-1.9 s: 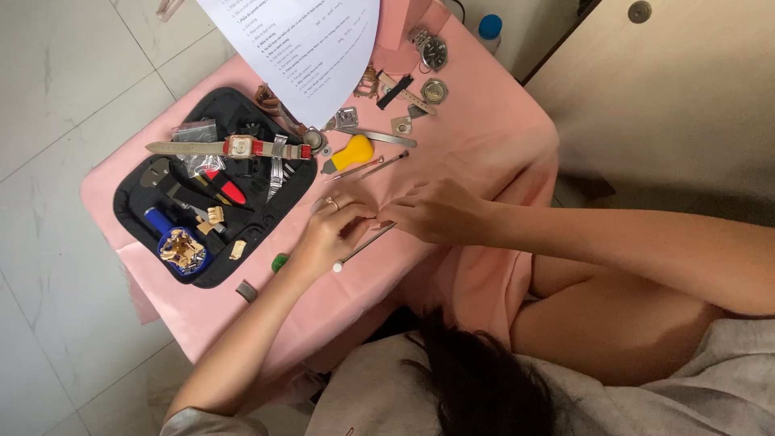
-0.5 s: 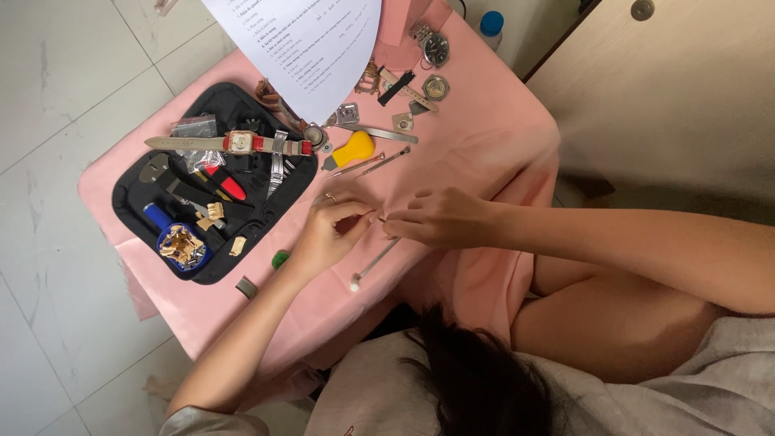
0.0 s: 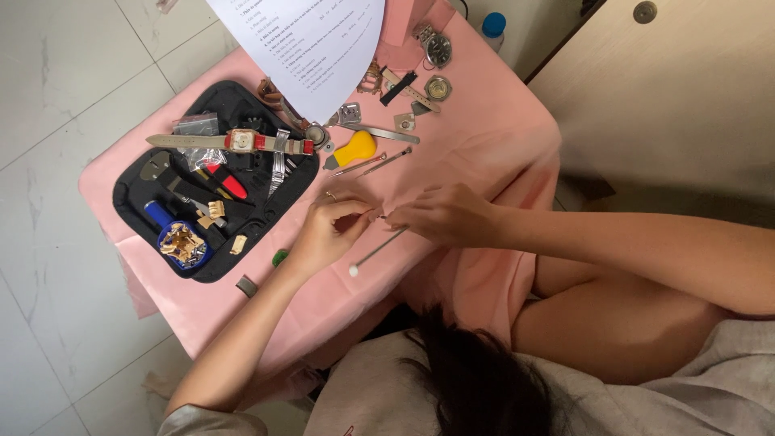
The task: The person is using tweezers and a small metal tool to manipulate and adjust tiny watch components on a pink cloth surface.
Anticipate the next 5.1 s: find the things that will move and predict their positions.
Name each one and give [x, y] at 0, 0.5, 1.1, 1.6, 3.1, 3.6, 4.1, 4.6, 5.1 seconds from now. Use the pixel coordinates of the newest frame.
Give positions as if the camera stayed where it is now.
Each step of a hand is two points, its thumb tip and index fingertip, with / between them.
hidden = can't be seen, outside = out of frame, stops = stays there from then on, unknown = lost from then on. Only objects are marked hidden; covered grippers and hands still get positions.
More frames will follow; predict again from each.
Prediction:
small watchmaker's hammer with white tip: [380, 247] [378, 230] [377, 229] [367, 235] [368, 244] [372, 245] [375, 238] [377, 242] [378, 248]
left hand: [375, 212]/[377, 214] [374, 214]/[371, 216] [374, 213]/[371, 216] [372, 213]/[372, 217] [372, 220]/[378, 220] [374, 217]/[382, 212] [381, 220]/[382, 215] [380, 220]/[387, 215] [364, 226]/[377, 221]

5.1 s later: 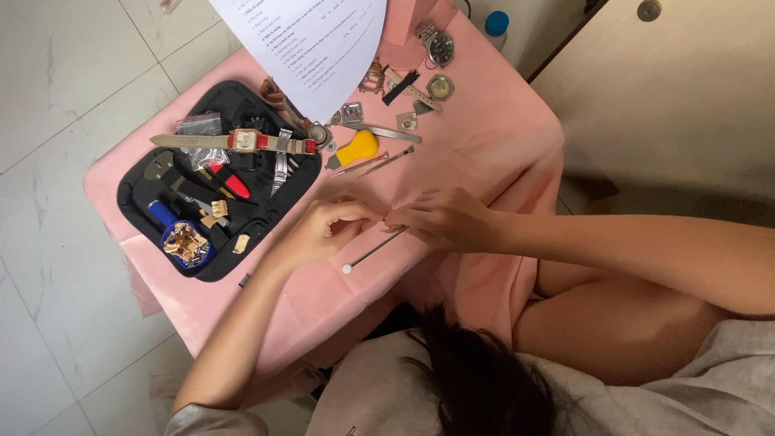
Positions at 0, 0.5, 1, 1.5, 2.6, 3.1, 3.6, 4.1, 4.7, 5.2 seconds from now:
small watchmaker's hammer with white tip: [377, 248] [376, 255] [377, 258] [376, 258] [374, 258] [371, 253] [363, 250] stops
left hand: [363, 226]/[375, 221] [365, 230]/[380, 221] [373, 218]/[381, 211] [374, 218]/[380, 209] [376, 218]/[379, 207] [370, 215]/[374, 207] [369, 217]/[373, 207] [371, 227]/[379, 213] stops
right hand: [405, 219]/[396, 227] [405, 227]/[393, 228] [399, 224]/[394, 231] [400, 220]/[389, 230] [400, 222]/[389, 231] [396, 220]/[385, 229] [386, 222]/[380, 226] stops

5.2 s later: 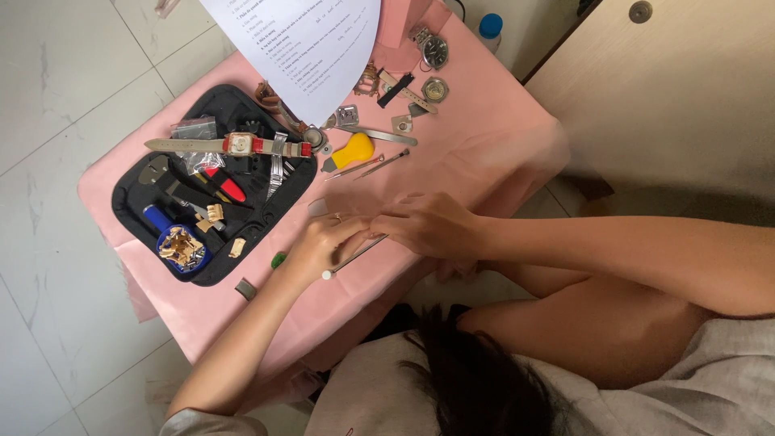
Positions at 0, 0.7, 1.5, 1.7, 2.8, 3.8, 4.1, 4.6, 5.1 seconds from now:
small watchmaker's hammer with white tip: [358, 253] [366, 214] [404, 196] [407, 195] [405, 194] [402, 202] [403, 196] [408, 201] [409, 191]
right hand: [382, 225]/[378, 232] [388, 200]/[399, 197] [414, 157]/[456, 166] [416, 154]/[456, 162] [420, 153]/[456, 159] [411, 160]/[449, 169] [414, 150]/[451, 162] [415, 142]/[452, 162] [418, 152]/[452, 169]

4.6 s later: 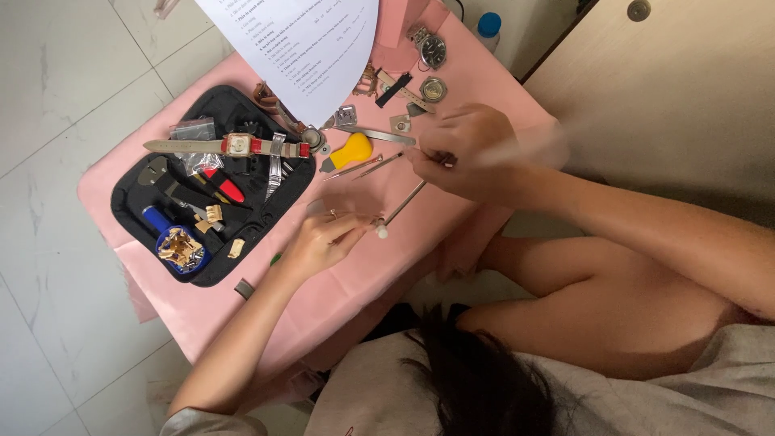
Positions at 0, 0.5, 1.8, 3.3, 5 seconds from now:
small watchmaker's hammer with white tip: [408, 200] [409, 190] [406, 193] [412, 164] [412, 164]
pink cloth: [362, 264] [362, 264] [362, 264] [362, 264] [389, 254]
right hand: [415, 141]/[452, 161] [418, 151]/[451, 168] [411, 147]/[446, 161] [465, 292]/[448, 247] [599, 144]/[609, 155]

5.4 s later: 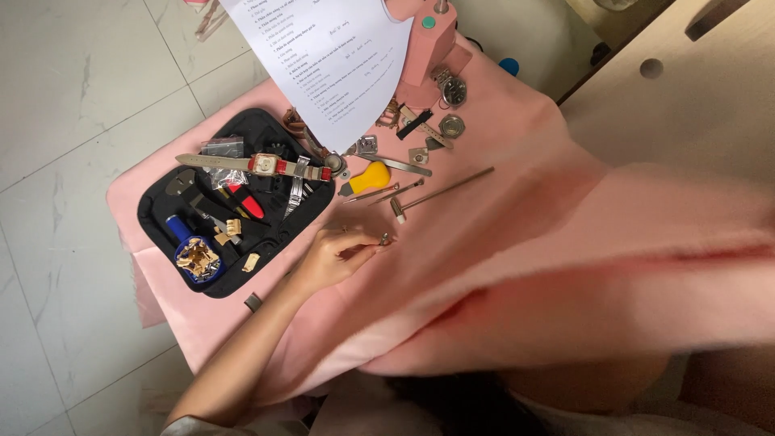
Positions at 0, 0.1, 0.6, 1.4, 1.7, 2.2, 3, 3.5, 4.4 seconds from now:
small watchmaker's hammer with white tip: [434, 194] [434, 194] [434, 194] [419, 199] [423, 203] [406, 203] [407, 208] [404, 219] [407, 218]

